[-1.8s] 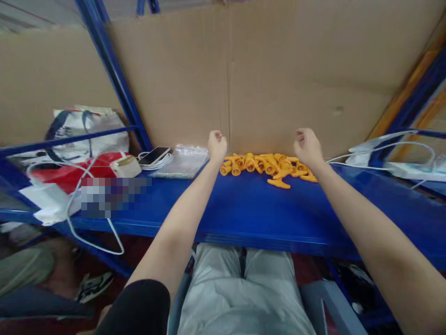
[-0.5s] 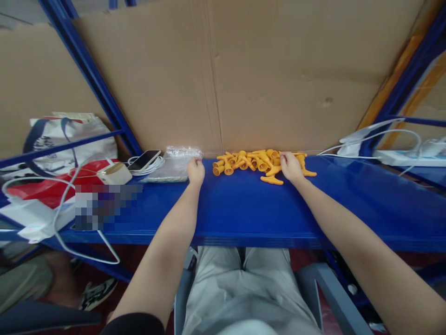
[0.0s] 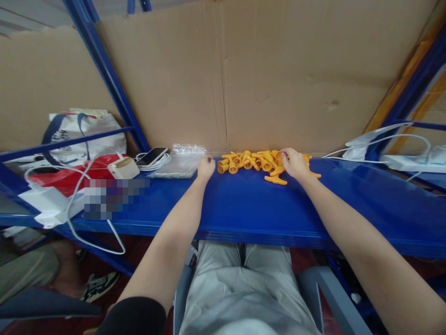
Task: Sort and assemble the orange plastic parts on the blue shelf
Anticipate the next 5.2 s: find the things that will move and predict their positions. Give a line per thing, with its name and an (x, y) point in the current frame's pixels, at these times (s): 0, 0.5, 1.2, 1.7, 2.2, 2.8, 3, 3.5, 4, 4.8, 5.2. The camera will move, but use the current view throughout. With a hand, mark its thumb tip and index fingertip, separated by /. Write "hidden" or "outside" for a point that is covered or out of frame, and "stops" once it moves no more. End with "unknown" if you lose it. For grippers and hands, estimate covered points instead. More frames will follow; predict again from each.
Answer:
orange plastic cap: (222, 167) hidden hidden (219, 160) (220, 150) (236, 151) (243, 151) (263, 153) (259, 152) (256, 163) (257, 159)
orange T-handle: hidden hidden hidden hidden hidden (235, 150) (239, 150) (244, 156) stops
left hand: (211, 161)/(214, 159) (218, 164)/(220, 163) (225, 165)/(222, 162) (223, 159)/(222, 157) (221, 152)/(221, 143) (248, 157)/(256, 149) (250, 158)/(261, 150) (240, 155)/(243, 153) (245, 157)/(249, 154) (250, 164)/(251, 163) (249, 162)/(250, 160)
right hand: (281, 154)/(277, 154) (277, 160)/(274, 164) (277, 161)/(274, 165) (277, 160)/(273, 164) (277, 160)/(273, 164) (251, 161)/(250, 154) (248, 161)/(250, 155) (254, 156)/(260, 154) (254, 154)/(254, 151) (255, 163)/(252, 162) (255, 161)/(253, 158)

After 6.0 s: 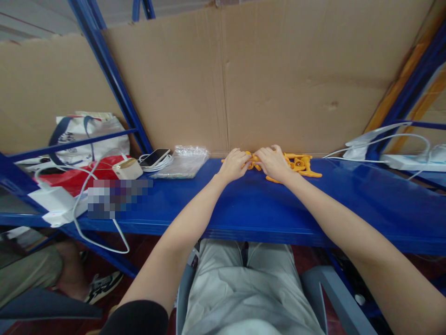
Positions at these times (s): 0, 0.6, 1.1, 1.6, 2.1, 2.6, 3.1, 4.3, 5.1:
orange plastic cap: (256, 159) hidden hidden hidden hidden (257, 158) (280, 146) (324, 148) (309, 155)
orange T-handle: (248, 155) (247, 156) (247, 156) (248, 155) (247, 155) (247, 155) (243, 155) (237, 156) (238, 155)
left hand: (249, 161)/(250, 162) (248, 162)/(249, 163) (248, 162)/(249, 163) (249, 161)/(248, 163) (248, 161)/(248, 163) (249, 161)/(249, 162) (241, 156)/(242, 158) (233, 158)/(238, 156) (233, 158)/(238, 157)
right hand: (255, 160)/(253, 159) (256, 160)/(250, 157) (257, 161)/(251, 157) (256, 161)/(251, 157) (257, 161)/(251, 157) (260, 159)/(254, 157) (278, 148)/(277, 144) (316, 151)/(322, 150) (301, 157)/(300, 157)

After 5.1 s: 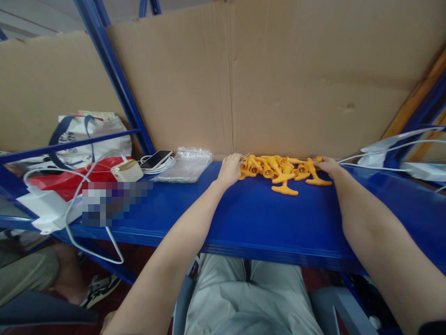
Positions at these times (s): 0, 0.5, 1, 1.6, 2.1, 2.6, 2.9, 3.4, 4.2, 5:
orange T-handle: (243, 158) (242, 158) (243, 158) (225, 154) (220, 158) (221, 165) (221, 165) (218, 163) stops
left hand: (238, 162)/(243, 160) (237, 162)/(243, 160) (237, 162)/(243, 160) (222, 156)/(227, 152) (221, 165)/(221, 160) (220, 168)/(223, 166) (220, 171)/(223, 171) (218, 170)/(218, 169) (217, 168)/(216, 167) (218, 166)/(218, 165)

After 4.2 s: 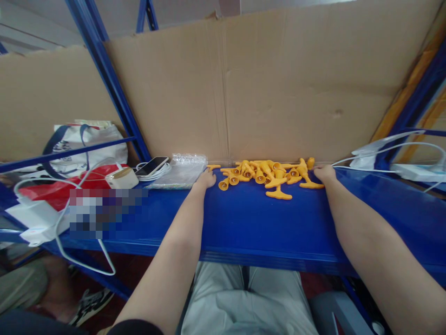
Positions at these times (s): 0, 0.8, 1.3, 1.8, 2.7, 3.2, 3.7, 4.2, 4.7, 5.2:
orange T-handle: (302, 167) (302, 167) (302, 167) (302, 167) (302, 167) (304, 167) (303, 164) (296, 150) (267, 147) (244, 159)
orange plastic cap: hidden hidden hidden hidden hidden hidden hidden (288, 166) (279, 166) (268, 166)
left hand: (214, 174)/(213, 173) (215, 172)/(214, 171) (217, 159)/(222, 162) (219, 158)/(226, 161) (234, 163)/(238, 164) (235, 165)/(238, 164) (234, 165)/(238, 164) (235, 166)/(239, 165) (239, 160)/(242, 161) (249, 153)/(248, 163)
right hand: (313, 171)/(309, 170) (315, 170)/(310, 168) (310, 171)/(308, 172) (307, 169)/(305, 172) (301, 164)/(300, 168) (303, 162)/(300, 164) (300, 160)/(300, 161) (298, 152)/(300, 150) (272, 149)/(266, 149) (248, 167)/(241, 169)

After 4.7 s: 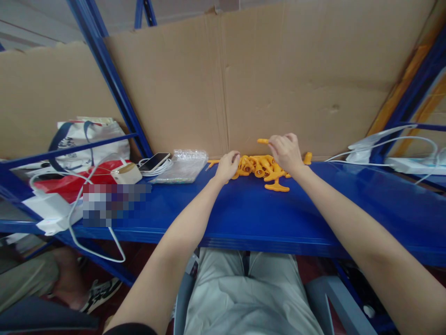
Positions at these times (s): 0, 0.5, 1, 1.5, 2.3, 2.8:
orange T-handle: (266, 141) (243, 153) (239, 154) (239, 156) (241, 161) (241, 161)
orange plastic cap: (277, 160) (267, 160) (255, 160) stops
left hand: (238, 155)/(241, 156) (248, 148)/(247, 157) (239, 152)/(243, 153) (241, 163)/(242, 157) stops
right hand: (270, 144)/(264, 144) (247, 161)/(241, 164) (252, 161)/(252, 159) (253, 161)/(250, 157) (256, 160)/(253, 157) (256, 163)/(253, 157)

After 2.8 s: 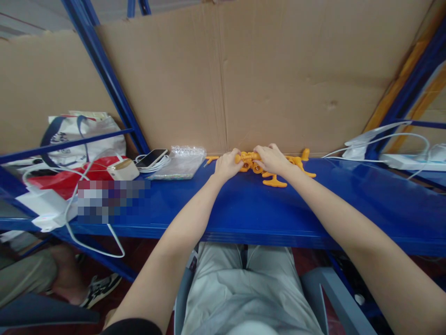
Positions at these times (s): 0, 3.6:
orange T-handle: (239, 157) (216, 154)
orange plastic cap: (256, 155) (312, 154)
left hand: (239, 161)/(239, 155) (215, 162)/(219, 156)
right hand: (254, 159)/(252, 153) (307, 164)/(308, 160)

